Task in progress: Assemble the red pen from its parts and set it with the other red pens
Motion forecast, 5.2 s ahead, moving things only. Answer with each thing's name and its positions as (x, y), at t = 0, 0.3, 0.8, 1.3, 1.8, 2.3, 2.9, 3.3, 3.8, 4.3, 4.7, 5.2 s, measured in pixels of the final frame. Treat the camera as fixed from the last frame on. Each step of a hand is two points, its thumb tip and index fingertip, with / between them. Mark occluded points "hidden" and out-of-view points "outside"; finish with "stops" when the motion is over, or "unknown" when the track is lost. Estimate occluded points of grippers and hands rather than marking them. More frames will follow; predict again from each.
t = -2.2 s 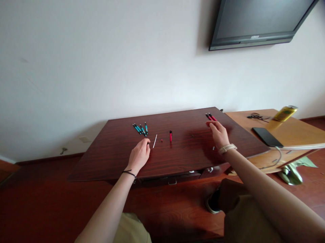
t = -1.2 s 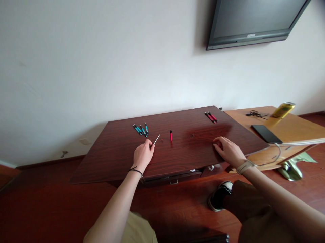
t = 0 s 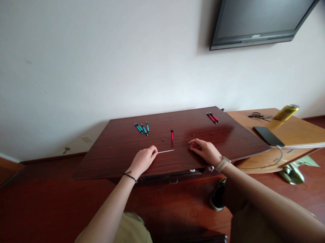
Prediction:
thin white ink refill: (166, 151) (173, 149) stops
left hand: (155, 153)/(156, 154) (163, 151)/(163, 152) (165, 151)/(164, 152) stops
right hand: (192, 149)/(189, 145) (186, 148)/(184, 142) (191, 150)/(187, 142) (189, 149)/(185, 142) (184, 149)/(180, 143) (183, 149)/(179, 142) (170, 151)/(169, 149) (167, 151)/(167, 151) (193, 143)/(192, 144) (197, 147)/(196, 148) (193, 147)/(193, 148) (189, 147)/(189, 148)

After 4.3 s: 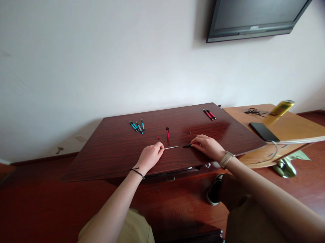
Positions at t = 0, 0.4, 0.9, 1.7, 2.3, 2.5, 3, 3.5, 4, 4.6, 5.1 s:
black pen grip section: (186, 146) (184, 146) (179, 146) (172, 146) stops
small silver pen tip: (190, 132) (190, 132) (190, 132) (190, 132) (189, 133) (189, 134) (188, 135) (179, 143) (178, 145) hidden hidden
right hand: (193, 145)/(192, 146) (189, 144)/(189, 145) (185, 145)/(185, 146) (177, 144)/(176, 143) (192, 134)/(187, 129) (192, 134)/(187, 130) (190, 135)/(190, 135) (182, 143)/(181, 143) (181, 144)/(181, 145) (178, 146)/(178, 146) (178, 146)/(178, 147)

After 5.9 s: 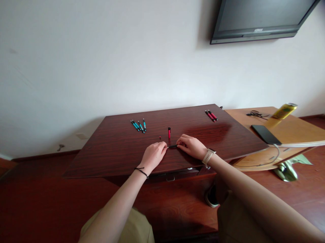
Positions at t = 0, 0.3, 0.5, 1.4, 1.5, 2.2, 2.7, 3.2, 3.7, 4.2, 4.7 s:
thin white ink refill: (168, 148) hidden hidden hidden hidden (166, 139) (166, 141) (166, 140) (166, 139) (167, 143) (165, 145)
black pen grip section: (173, 146) (172, 144) (172, 144) (172, 143) (172, 143) (177, 136) (172, 141) (172, 139) (174, 138) (174, 141) (172, 144)
left hand: (165, 148)/(166, 149) (165, 146)/(166, 148) (166, 146)/(166, 147) (166, 146)/(166, 147) (165, 145)/(165, 147) (160, 139)/(161, 143) (164, 142)/(163, 146) (164, 141)/(163, 145) (162, 140)/(162, 146) (167, 144)/(166, 147) (169, 146)/(169, 149)
right hand: (179, 146)/(178, 146) (178, 145)/(177, 145) (178, 145)/(177, 144) (177, 144)/(176, 142) (177, 143)/(177, 142) (182, 136)/(182, 137) (177, 141)/(177, 141) (177, 140)/(176, 142) (180, 137)/(179, 139) (178, 137)/(180, 146) (175, 140)/(178, 150)

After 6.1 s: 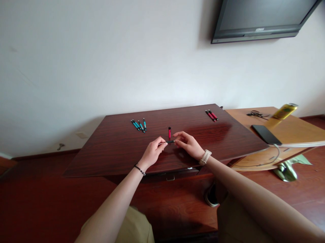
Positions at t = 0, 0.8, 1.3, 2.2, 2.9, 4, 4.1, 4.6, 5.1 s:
thin white ink refill: (164, 143) (164, 144) (163, 143) (165, 143) (169, 139) (183, 132) (183, 132) (181, 134) (175, 136)
black pen grip section: (171, 142) (171, 142) (170, 142) (172, 141) (177, 135) (187, 130) (188, 131) (188, 131) (182, 131)
small silver pen tip: (175, 140) hidden hidden (179, 140) (183, 133) hidden hidden (194, 128) hidden
left hand: (167, 144)/(165, 148) (168, 144)/(167, 147) (167, 144)/(166, 146) (169, 146)/(169, 139) (169, 147)/(169, 137) (171, 135)/(173, 125) (171, 134)/(174, 125) (166, 133)/(171, 132) (164, 134)/(168, 134)
right hand: (176, 142)/(174, 137) (175, 142)/(174, 141) (174, 142)/(174, 142) (174, 143)/(172, 140) (179, 135)/(178, 135) (188, 129)/(188, 132) (189, 128)/(189, 132) (189, 128)/(189, 130) (179, 131)/(180, 132)

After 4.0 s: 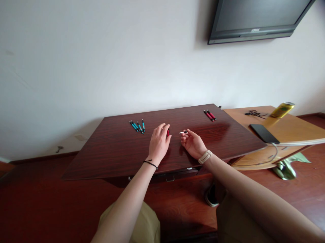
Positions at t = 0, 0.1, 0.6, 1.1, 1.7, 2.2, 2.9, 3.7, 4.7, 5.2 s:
thin white ink refill: (182, 132) (182, 133) (180, 135) (173, 137) (171, 137) (171, 137) hidden hidden hidden hidden
red pen barrel: (168, 134) (168, 134) (167, 136) (165, 136) (164, 138) (164, 140) (167, 138) (169, 138) (176, 135) (184, 132)
black pen grip section: (186, 131) (186, 132) (186, 131) (180, 132) (179, 133) (179, 133) (176, 134) (177, 133) (185, 128) (189, 127)
small silver pen tip: hidden hidden (193, 129) hidden hidden hidden hidden (182, 130) (190, 124) (186, 126)
left hand: (170, 135)/(171, 126) (170, 135)/(172, 126) (165, 134)/(169, 133) (163, 135)/(167, 134) (161, 137)/(164, 136) (158, 142)/(162, 141) (162, 142)/(164, 140) (165, 143)/(166, 140) (168, 145)/(169, 145) (169, 146)/(170, 147)
right hand: (187, 130)/(186, 132) (187, 129)/(187, 132) (187, 128)/(187, 131) (178, 132)/(179, 132) (176, 134)/(177, 133) (178, 133)/(178, 133) (176, 135)/(174, 134) (179, 132)/(177, 132) (185, 127)/(183, 127) (187, 128)/(185, 126)

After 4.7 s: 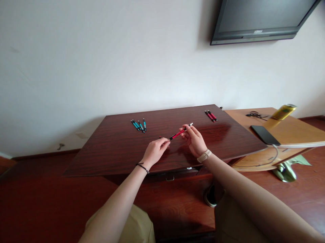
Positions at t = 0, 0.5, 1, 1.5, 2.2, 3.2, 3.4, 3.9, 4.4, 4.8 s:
red pen barrel: (177, 134) (185, 132) (171, 139) (170, 141) (170, 140) (169, 140) (168, 140) (168, 139) stops
black pen grip section: (186, 128) (191, 126) (179, 132) (178, 134) (177, 137) (177, 140) (176, 140) (176, 140) (176, 136) (176, 137)
small silver pen tip: (191, 124) (187, 126) (183, 128) (182, 131) (183, 134) hidden hidden hidden hidden hidden
left hand: (169, 144)/(170, 145) (170, 145)/(171, 146) (171, 145)/(171, 143) (171, 144)/(172, 145) (169, 143)/(171, 142) (166, 142)/(168, 141) (165, 141)/(168, 140) (165, 141)/(167, 139) (161, 137)/(163, 138) (161, 137)/(163, 137)
right hand: (187, 127)/(184, 127) (189, 128)/(187, 126) (179, 133)/(176, 133) (178, 134)/(175, 134) (178, 136)/(179, 139) (180, 139)/(180, 142) (181, 139)/(180, 142) (180, 136)/(182, 145) (181, 137)/(180, 138) (180, 137)/(180, 138)

